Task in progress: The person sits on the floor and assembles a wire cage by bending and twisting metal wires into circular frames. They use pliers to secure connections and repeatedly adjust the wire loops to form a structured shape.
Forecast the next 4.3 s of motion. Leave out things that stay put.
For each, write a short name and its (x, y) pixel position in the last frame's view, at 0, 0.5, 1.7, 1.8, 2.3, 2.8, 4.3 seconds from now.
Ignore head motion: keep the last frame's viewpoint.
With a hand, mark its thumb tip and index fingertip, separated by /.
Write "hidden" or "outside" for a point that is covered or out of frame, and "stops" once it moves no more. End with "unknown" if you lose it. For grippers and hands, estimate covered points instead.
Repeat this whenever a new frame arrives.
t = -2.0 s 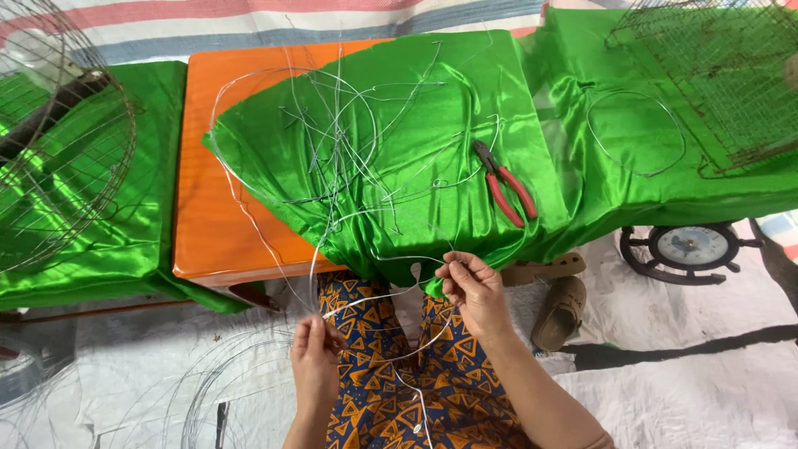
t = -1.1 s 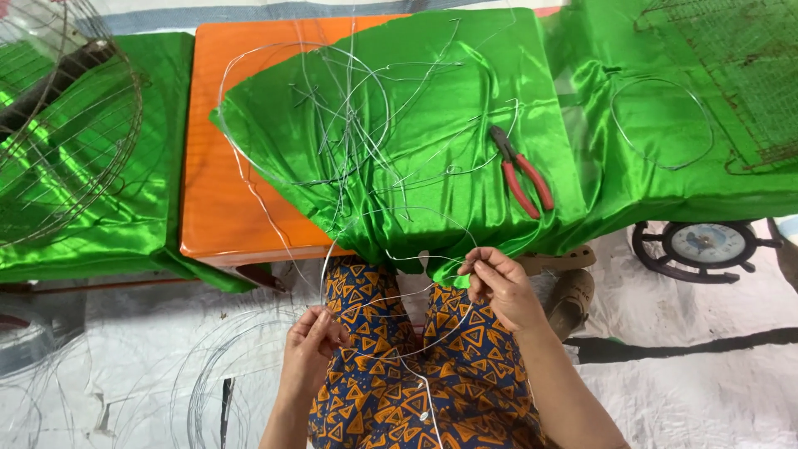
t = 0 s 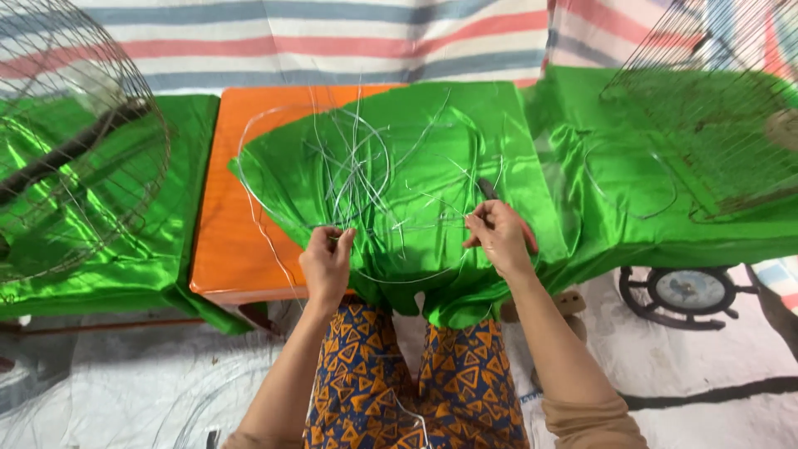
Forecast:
left hand: (351, 231)/(341, 237) (363, 218)/(349, 224) (366, 228)/(350, 230) (367, 229)/(350, 231) (365, 228)/(352, 230) (364, 223)/(353, 226) (355, 221)/(352, 227)
right hand: (468, 216)/(475, 215) (449, 225)/(461, 192) (415, 236)/(427, 216) (415, 230)/(427, 213) (421, 218)/(420, 215) (428, 219)/(412, 214) (473, 204)/(468, 204)

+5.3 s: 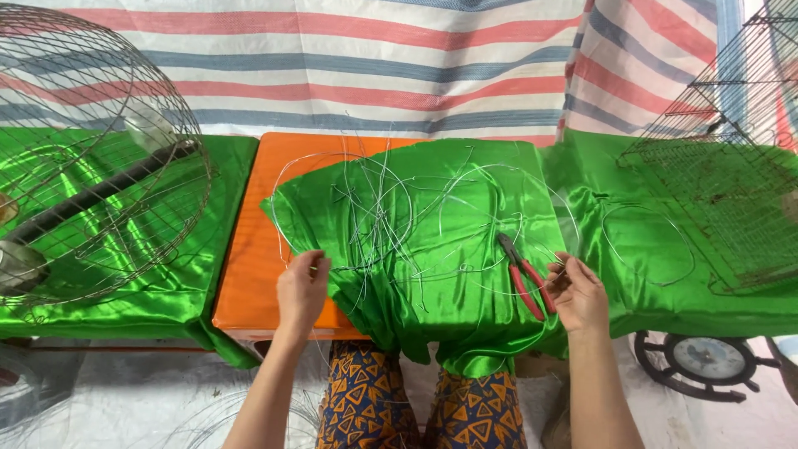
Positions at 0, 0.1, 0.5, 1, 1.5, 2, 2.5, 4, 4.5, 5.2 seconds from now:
long curved silver wire: (505, 218) (517, 225) (553, 269) (547, 285) (423, 362) (334, 353) (346, 307) (353, 304) (363, 317) (335, 283)
left hand: (327, 259)/(323, 254) (349, 263)/(345, 259) (301, 248)/(290, 244) (278, 240)/(283, 238) (358, 322)/(362, 330) (384, 339)/(397, 342) (265, 238)/(277, 225) (268, 248)/(280, 262) (296, 273)/(307, 288) (241, 273)/(251, 282)
right hand: (573, 261)/(561, 254) (583, 267)/(570, 259) (629, 305)/(619, 299) (614, 314)/(603, 307) (502, 298)/(489, 301) (427, 289)/(413, 292) (447, 264)/(430, 275) (409, 254)/(379, 280) (366, 380)/(373, 392) (395, 367)/(380, 349)

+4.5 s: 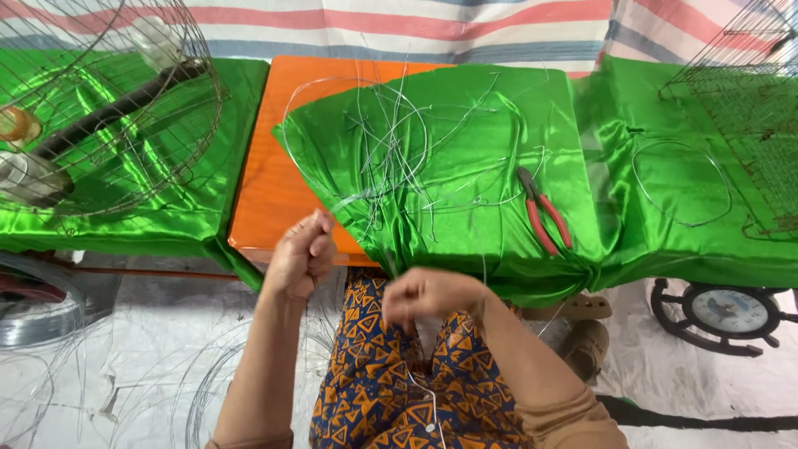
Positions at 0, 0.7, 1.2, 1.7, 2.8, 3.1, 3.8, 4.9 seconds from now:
long curved silver wire: (380, 256) (353, 223) (358, 217) (316, 177) (310, 162) (324, 154) (327, 175) (400, 163)
left hand: (314, 211)/(325, 226) (259, 210)/(269, 219) (274, 217)/(287, 222) (222, 213)/(237, 214) (223, 231)/(244, 228) (251, 268)/(281, 267) (243, 253)/(272, 246) (390, 249)/(395, 269)
right hand: (382, 315)/(389, 327) (411, 307)/(397, 289) (366, 314)/(360, 310) (418, 240)/(415, 232) (383, 238)/(386, 237) (406, 241)/(406, 240) (416, 250)/(411, 244) (470, 225)/(463, 224)

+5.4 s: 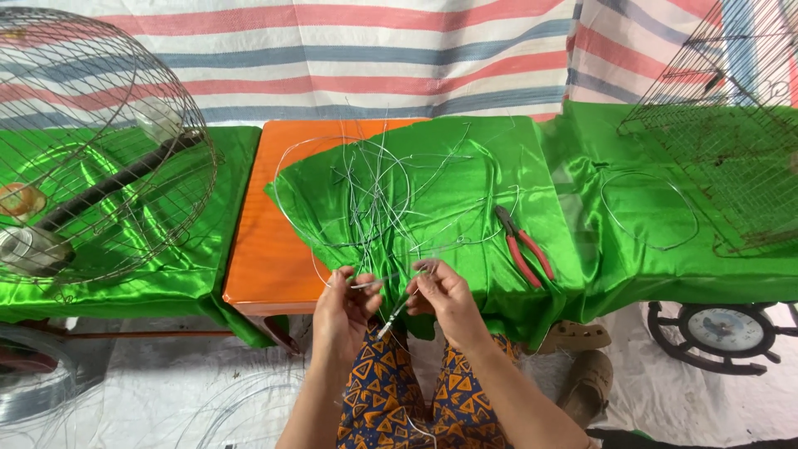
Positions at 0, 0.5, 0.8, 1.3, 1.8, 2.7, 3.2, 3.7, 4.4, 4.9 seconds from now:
long curved silver wire: (368, 231) (370, 222) (376, 235) (390, 244) (375, 243) (388, 237) (358, 224) (325, 228) (202, 248) (223, 253)
left hand: (336, 274)/(354, 273) (360, 281)/(374, 279) (344, 278)/(364, 281) (415, 288)/(411, 283) (386, 278)/(387, 278) (400, 282)/(403, 260) (327, 278)/(344, 263) (314, 293)/(331, 281) (173, 374)/(196, 356) unknown
right hand: (418, 283)/(409, 273) (423, 276)/(413, 266) (425, 275)/(420, 266) (420, 259)/(424, 258) (435, 260)/(428, 241) (434, 266)/(423, 269) (530, 197)/(519, 191) (527, 166)/(514, 165) (472, 178)/(466, 172) (519, 192)/(525, 195)

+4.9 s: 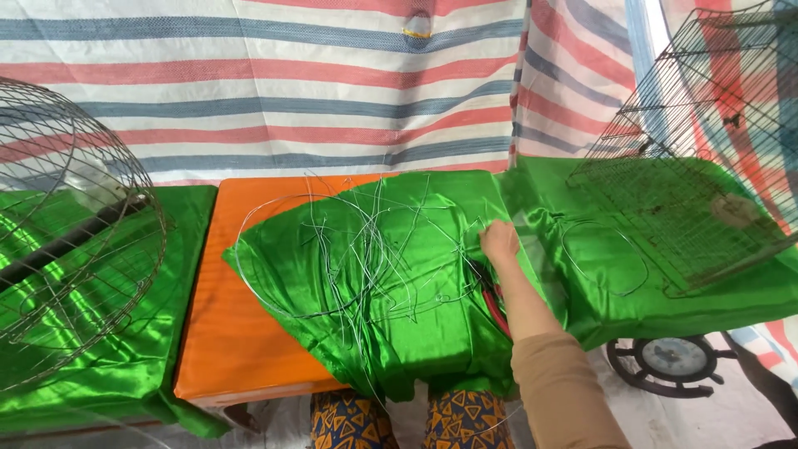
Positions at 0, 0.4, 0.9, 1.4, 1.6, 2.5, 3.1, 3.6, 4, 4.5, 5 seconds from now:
long curved silver wire: (182, 323) (209, 328) (249, 336) (349, 345) (381, 394) (406, 376) (387, 376) (401, 378) (450, 356) (528, 298) (510, 302)
right hand: (480, 231)/(486, 234) (477, 201)/(477, 207) (420, 318)/(407, 314) (426, 368)/(416, 383) (467, 413)/(457, 422) (446, 405)/(441, 421) (456, 394)/(449, 394) (447, 396)/(444, 408) (579, 269)/(567, 288) (682, 258)/(652, 255) (584, 240)/(561, 246)

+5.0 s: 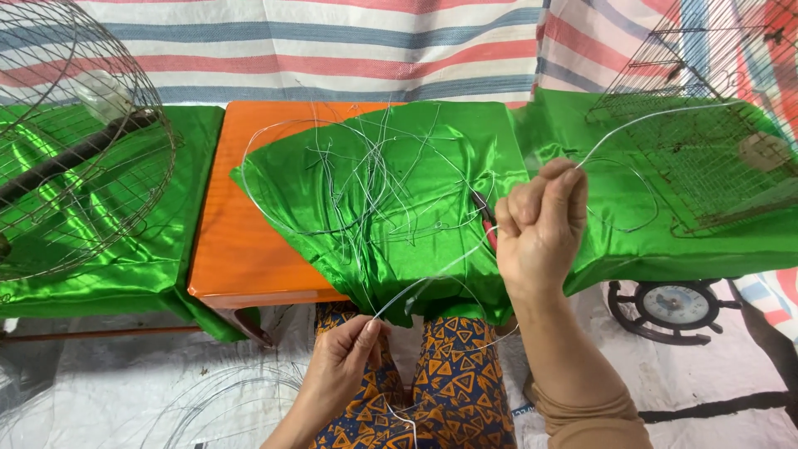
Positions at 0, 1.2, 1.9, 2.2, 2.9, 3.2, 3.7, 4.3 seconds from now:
long curved silver wire: (493, 237) (484, 250) (484, 303) (476, 298) (375, 210) (311, 225) (297, 247) (270, 237)
left hand: (376, 324)/(390, 343) (379, 356)/(401, 371) (388, 367)/(388, 306) (396, 336)/(411, 336) (341, 293)/(347, 297) (291, 283)/(293, 273) (282, 274)/(284, 261) (173, 303)/(188, 302)
right hand: (569, 174)/(546, 180) (592, 182)/(588, 202) (612, 248)/(584, 288) (598, 271)/(584, 304) (374, 158)/(344, 172) (299, 189)/(273, 205) (260, 203)/(265, 225) (348, 190)/(344, 185)

